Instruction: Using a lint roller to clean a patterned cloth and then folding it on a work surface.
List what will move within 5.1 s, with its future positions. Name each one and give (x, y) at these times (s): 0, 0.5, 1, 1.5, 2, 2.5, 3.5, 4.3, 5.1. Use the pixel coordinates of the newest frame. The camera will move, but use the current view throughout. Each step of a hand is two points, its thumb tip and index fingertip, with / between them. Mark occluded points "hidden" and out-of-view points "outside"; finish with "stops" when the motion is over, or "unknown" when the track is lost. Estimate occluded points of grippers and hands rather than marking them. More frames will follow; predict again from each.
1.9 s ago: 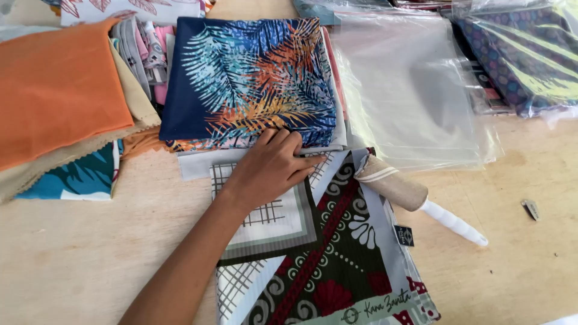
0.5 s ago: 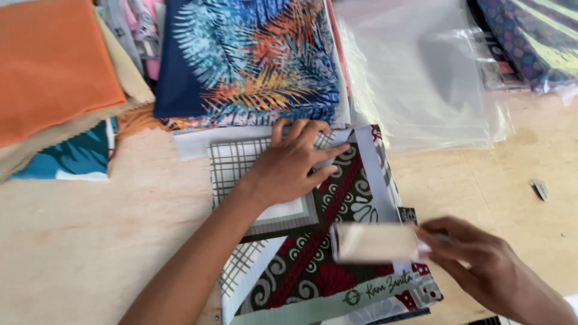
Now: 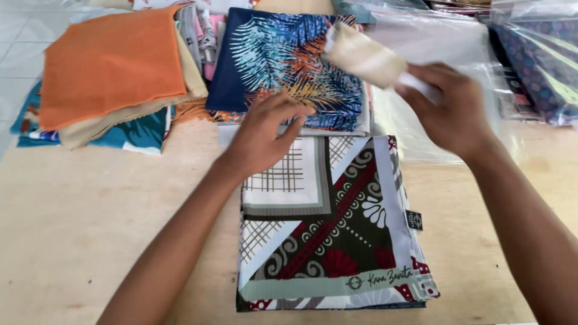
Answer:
lint roller with white handle: (381, 67) (337, 78) stops
dark green and white patterned scarf: (327, 217) (327, 217) (330, 220) (328, 222) (331, 220) (330, 219) (332, 233) (333, 262) (328, 260)
left hand: (303, 121)/(315, 114) (256, 148)/(253, 137) (257, 149)/(250, 154) (265, 156)/(245, 150) (257, 163)/(258, 155) (258, 154)/(254, 136) (241, 173)/(258, 165) (257, 306)/(256, 303) (308, 269)/(291, 207)
right hand: (400, 91)/(403, 69) (370, 136)/(363, 117) (378, 145)/(378, 136) (383, 154)/(388, 134) (382, 151)/(380, 136) (366, 156)/(370, 142) (407, 185)/(399, 171) (425, 300)/(416, 288) (343, 275)/(343, 214)

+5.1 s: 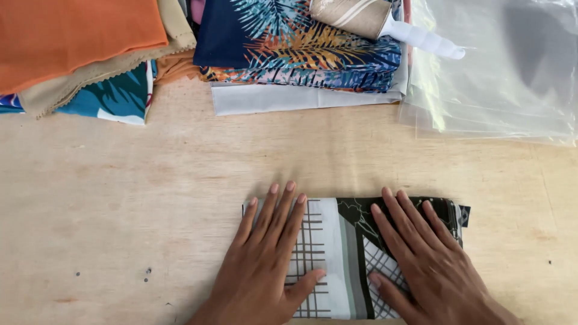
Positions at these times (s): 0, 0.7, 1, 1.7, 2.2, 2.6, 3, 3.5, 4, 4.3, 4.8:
lint roller with white handle: (368, 16) (368, 16) (368, 16) (369, 0) (428, 158) (419, 169) (428, 167) (534, 139) (420, 182) (478, 157) (375, 196)
dark green and white patterned scarf: (350, 257) (355, 255) (362, 188) (351, 179) stops
left hand: (325, 267)/(305, 195) (263, 215)/(250, 221) (265, 158)/(266, 145) (260, 193)/(260, 127) (274, 214)/(260, 134) (280, 222)/(263, 132) (281, 233)/(270, 133) (276, 231)/(272, 135) stops
right hand: (368, 274)/(371, 203) (435, 213)/(435, 201) (450, 148)/(441, 123) (404, 45)/(425, 29) (444, 224)/(455, 186) (435, 225)/(448, 194) (457, 233)/(462, 193) (518, 214)/(543, 192) (441, 249)/(452, 222) (465, 225)/(485, 206) (433, 241)/(420, 215)

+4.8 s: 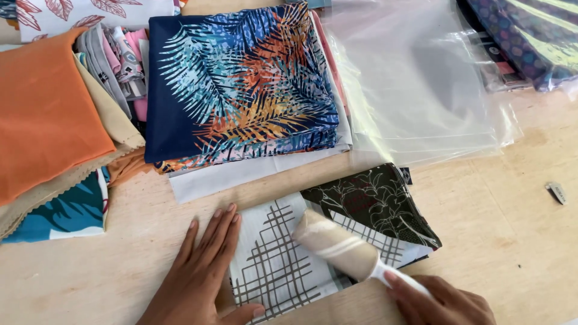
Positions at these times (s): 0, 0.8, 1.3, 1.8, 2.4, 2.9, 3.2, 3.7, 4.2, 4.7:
lint roller with white handle: (351, 255) (354, 248) (381, 221) (405, 204) (350, 238) (364, 231) (351, 247) (381, 218) (421, 194) (323, 240)
left hand: (266, 310)/(242, 219) (263, 309)/(241, 219) (256, 302)/(237, 216) (273, 299)/(244, 219) (269, 299)/(243, 218) (267, 300)/(242, 221) (269, 299)/(244, 220) (271, 300)/(245, 219) (268, 301)/(245, 219) (361, 323)/(363, 290)
right hand: (416, 286)/(396, 265) (417, 290)/(403, 263) (425, 267)/(421, 246) (435, 262)/(439, 234) (407, 279)/(394, 256) (420, 273)/(413, 251) (424, 281)/(409, 253) (426, 281)/(415, 250) (448, 261)/(457, 230) (373, 261)/(386, 292)

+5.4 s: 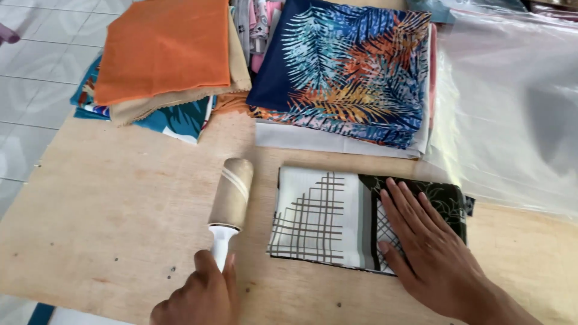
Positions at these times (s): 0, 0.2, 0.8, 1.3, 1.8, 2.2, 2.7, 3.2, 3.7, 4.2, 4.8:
lint roller with white handle: (228, 208) (324, 242) (238, 213) (302, 233) (291, 228) (320, 232) (321, 214) (338, 224) (336, 226) (333, 226) (335, 238)
left hand: (244, 257)/(213, 268) (285, 281)/(263, 269) (245, 260)/(220, 264) (279, 274)/(251, 266) (271, 272)/(242, 257) (291, 310)/(286, 312) (314, 314)/(312, 316) (332, 321)/outside outside (332, 324)/outside outside

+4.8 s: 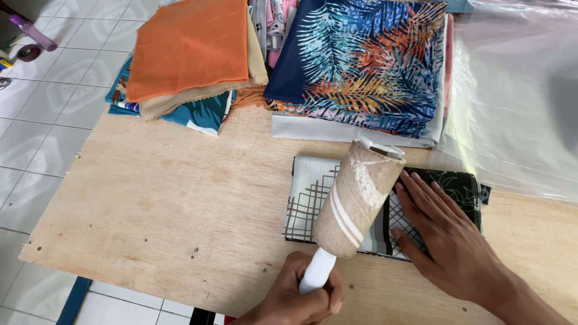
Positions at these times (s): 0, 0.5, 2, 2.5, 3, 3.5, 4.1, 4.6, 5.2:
lint roller with white handle: (348, 218) (422, 246) (402, 234) (430, 228) (499, 215) (457, 229) (418, 241) (481, 215) (391, 237)
left hand: (328, 301)/(335, 309) (391, 313)/(389, 281) (333, 240)/(324, 148) (335, 240)/(326, 147) (338, 239)/(330, 148) (335, 234)/(329, 150) (332, 242)/(327, 152) (332, 239)/(325, 150) (330, 235)/(322, 152)
right hand: (395, 234)/(394, 185) (390, 308)/(366, 271) (454, 295)/(449, 259) (458, 288)/(456, 266) (487, 279)/(506, 254) unknown

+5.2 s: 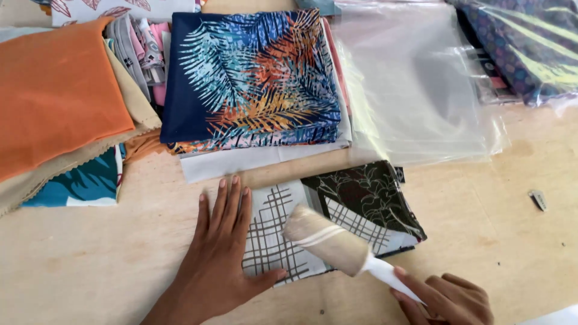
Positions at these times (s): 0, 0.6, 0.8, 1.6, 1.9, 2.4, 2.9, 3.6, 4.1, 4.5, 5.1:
lint roller with white handle: (343, 250) (465, 206) (461, 204) (398, 187) (360, 196) (396, 175) (405, 181) (395, 178) (407, 189) (404, 188) (409, 186)
left hand: (287, 273)/(250, 191) (287, 277)/(249, 194) (284, 277)/(247, 197) (285, 274)/(246, 192) (288, 273)/(243, 190) (251, 235)/(247, 189) (240, 220)/(248, 188) stops
right hand: (398, 280)/(404, 259) (543, 264)/(547, 267) (530, 197)/(517, 194) (405, 98)/(407, 129) (420, 114)/(407, 140) (457, 105)/(429, 131) (444, 107)/(428, 130) (437, 109)/(421, 132) (440, 111)/(426, 135) (441, 111)/(426, 135) (448, 110)/(433, 136)

